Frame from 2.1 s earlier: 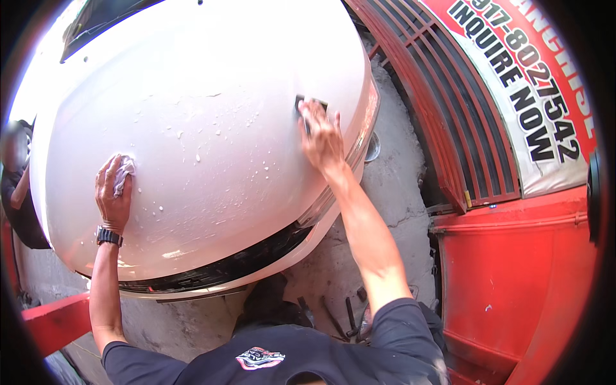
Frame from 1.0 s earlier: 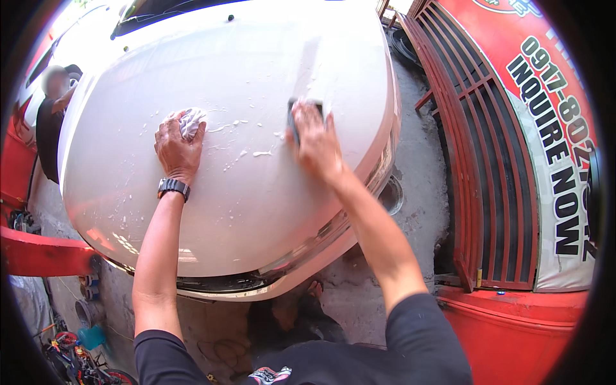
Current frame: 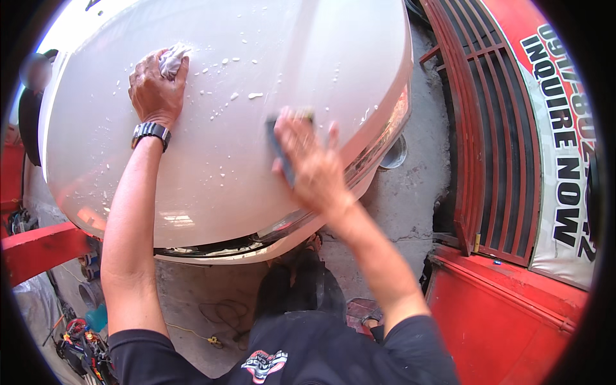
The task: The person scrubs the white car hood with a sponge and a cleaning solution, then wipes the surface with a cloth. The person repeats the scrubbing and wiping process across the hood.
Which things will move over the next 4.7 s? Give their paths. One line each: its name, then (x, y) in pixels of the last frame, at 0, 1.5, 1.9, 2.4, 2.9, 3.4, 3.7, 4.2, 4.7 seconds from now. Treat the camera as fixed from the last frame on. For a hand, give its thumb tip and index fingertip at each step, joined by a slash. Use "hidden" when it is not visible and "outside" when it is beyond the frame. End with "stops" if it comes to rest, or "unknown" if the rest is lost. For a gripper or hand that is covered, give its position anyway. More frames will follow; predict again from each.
black and yellow sponge pad: (290, 141) (335, 138) (352, 128) (402, 54) (402, 18) (378, 48) (364, 44) (372, 48) (375, 47)
left hand: (184, 59)/(165, 50) (182, 55)/(162, 45) (179, 57)/(160, 48) (184, 56)/(166, 46) (177, 60)/(162, 50) (182, 58)/(165, 49) (173, 64)/(156, 54) stops
right hand: (279, 154)/(283, 118) (348, 136)/(340, 116) (358, 141)/(345, 120) (403, 60)/(398, 51) (404, 22)/(401, 14) (374, 62)/(365, 40) (357, 56)/(353, 35) (370, 57)/(360, 41) (373, 53)/(364, 39)

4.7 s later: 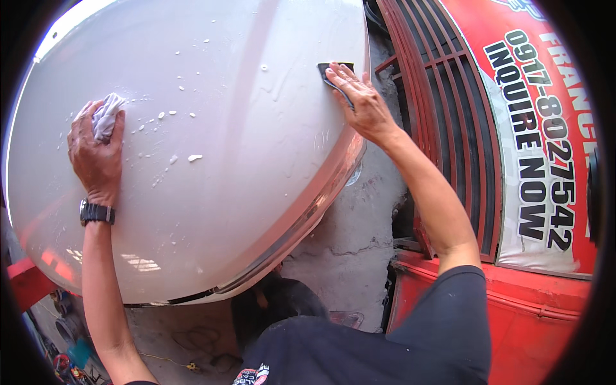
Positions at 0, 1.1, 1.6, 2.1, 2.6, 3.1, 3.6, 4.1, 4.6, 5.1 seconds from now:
black and yellow sponge pad: (337, 78) (337, 41) (348, 24) (330, 15) (320, 15) (245, 181) (229, 261) (242, 247) (287, 208) (328, 136)
crumpled white cloth: (106, 116) (114, 109) (116, 108) (114, 109) (120, 107) hidden hidden hidden hidden (124, 93)
left hand: (118, 114)/(100, 102) (124, 105)/(108, 92) (128, 105)/(111, 92) (125, 106)/(107, 94) (133, 105)/(115, 95) (123, 100)/(112, 96) (130, 101)/(124, 97) (123, 97)/(112, 103) (122, 103)/(110, 94) (135, 92)/(112, 80)
right hand: (335, 85)/(326, 68) (337, 55)/(324, 37) (344, 33)/(340, 16) (326, 20)/(320, 5) (310, 27)/(312, 6) (227, 207)/(230, 166) (220, 269)/(216, 246) (241, 257)/(230, 242) (256, 236)/(250, 215) (304, 147)/(321, 121)

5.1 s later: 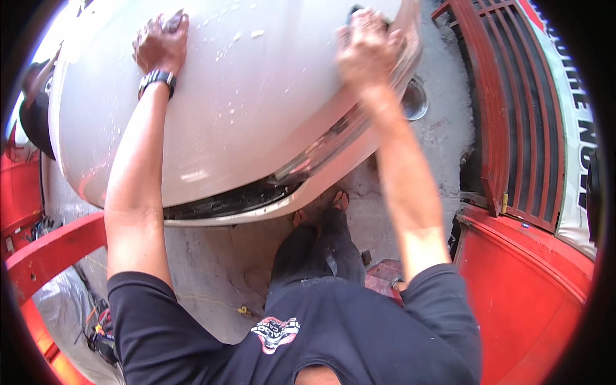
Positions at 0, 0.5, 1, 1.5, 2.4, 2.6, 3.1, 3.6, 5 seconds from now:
black and yellow sponge pad: (368, 24) outside outside outside outside outside outside outside (146, 169)
crumpled white cloth: (173, 23) (172, 28) (163, 37) (159, 39) (169, 31) (155, 41) (159, 37) (165, 33) (99, 180)
left hand: (184, 19)/(160, 17) (185, 21)/(166, 20) (174, 31)/(156, 29) (170, 35)/(153, 31) (178, 26)/(160, 23) (162, 37)/(146, 32) (167, 33)/(151, 29) (176, 29)/(157, 27) (103, 169)/(94, 184)
right hand: (347, 35)/(358, 12) outside outside outside outside outside outside outside (154, 190)/(134, 172)

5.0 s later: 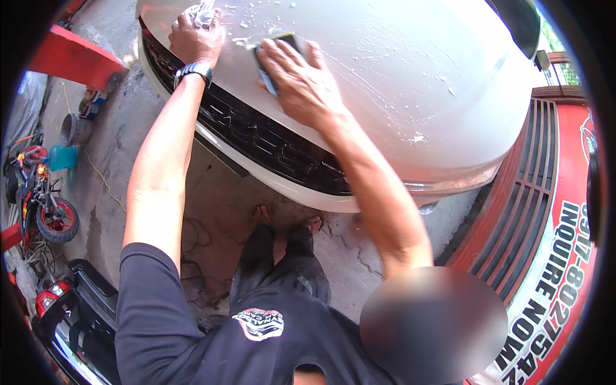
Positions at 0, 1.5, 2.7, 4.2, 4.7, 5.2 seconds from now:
black and yellow sponge pad: (280, 61) outside (421, 119) (413, 121) (418, 124) (383, 104)
crumpled white cloth: (203, 14) (209, 4) outside outside stops
left hand: (221, 12)/(195, 12) (221, 3)/(201, 0) outside outside stops
right hand: (263, 83)/(264, 49) (249, 12)/outside (401, 108)/(424, 112) (385, 99)/(406, 104) (401, 104)/(419, 114) (361, 85)/(387, 90)

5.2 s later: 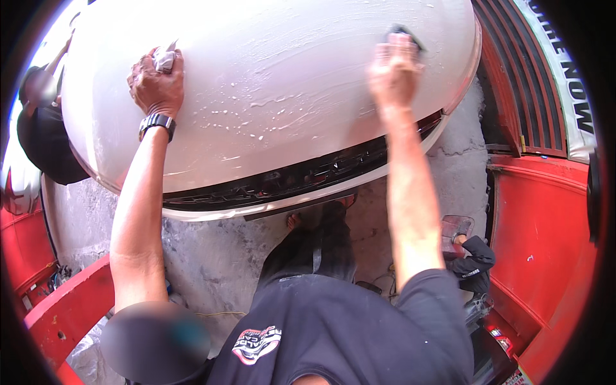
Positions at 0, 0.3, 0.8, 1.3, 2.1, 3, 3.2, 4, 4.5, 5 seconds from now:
black and yellow sponge pad: (404, 44) (329, 47) (391, 44) (446, 36) (324, 107) (277, 146) (436, 96) (364, 108) (431, 85) (307, 91)
crumpled white cloth: (165, 59) (154, 67) (153, 67) (157, 63) (158, 63) (160, 58) (160, 53) (150, 67) (151, 67) (158, 62)
left hand: (177, 55)/(155, 52) (169, 63)/(149, 60) (166, 60)/(147, 56) (169, 57)/(149, 53) (168, 60)/(146, 58) (174, 53)/(152, 49) (175, 49)/(155, 46) (163, 61)/(142, 59) (165, 61)/(145, 57) (171, 56)/(149, 51)
right hand: (378, 45)/(391, 32) (318, 60)/(318, 46) (374, 54)/(378, 35) (440, 38)/(439, 30) (327, 114)/(330, 91) (290, 153)/(288, 130) (426, 102)/(429, 91) (356, 124)/(358, 102) (422, 94)/(426, 78) (303, 117)/(296, 91)

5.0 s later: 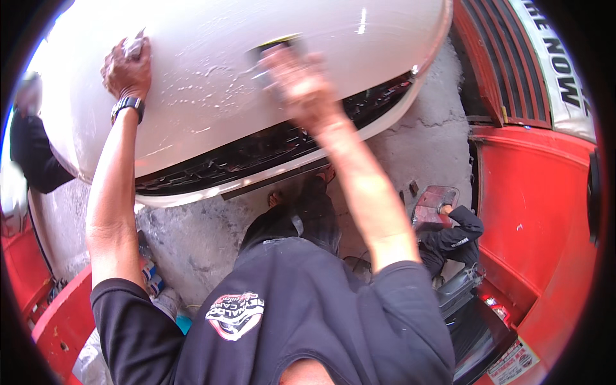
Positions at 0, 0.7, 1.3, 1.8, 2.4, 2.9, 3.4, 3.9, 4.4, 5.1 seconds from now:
black and yellow sponge pad: (278, 61) (371, 44) (317, 88) (268, 121) (352, 82) (379, 90) (373, 89) (342, 98) (333, 101) (434, 65)
right hand: (275, 86)/(267, 61) (345, 54)/(359, 37) (291, 110)/(303, 86) (260, 141)/(255, 121) (339, 94)/(343, 73) (356, 101)/(369, 84) (354, 95)/(367, 81) (320, 108)/(329, 91) (313, 116)/(323, 94) (426, 60)/(430, 55)

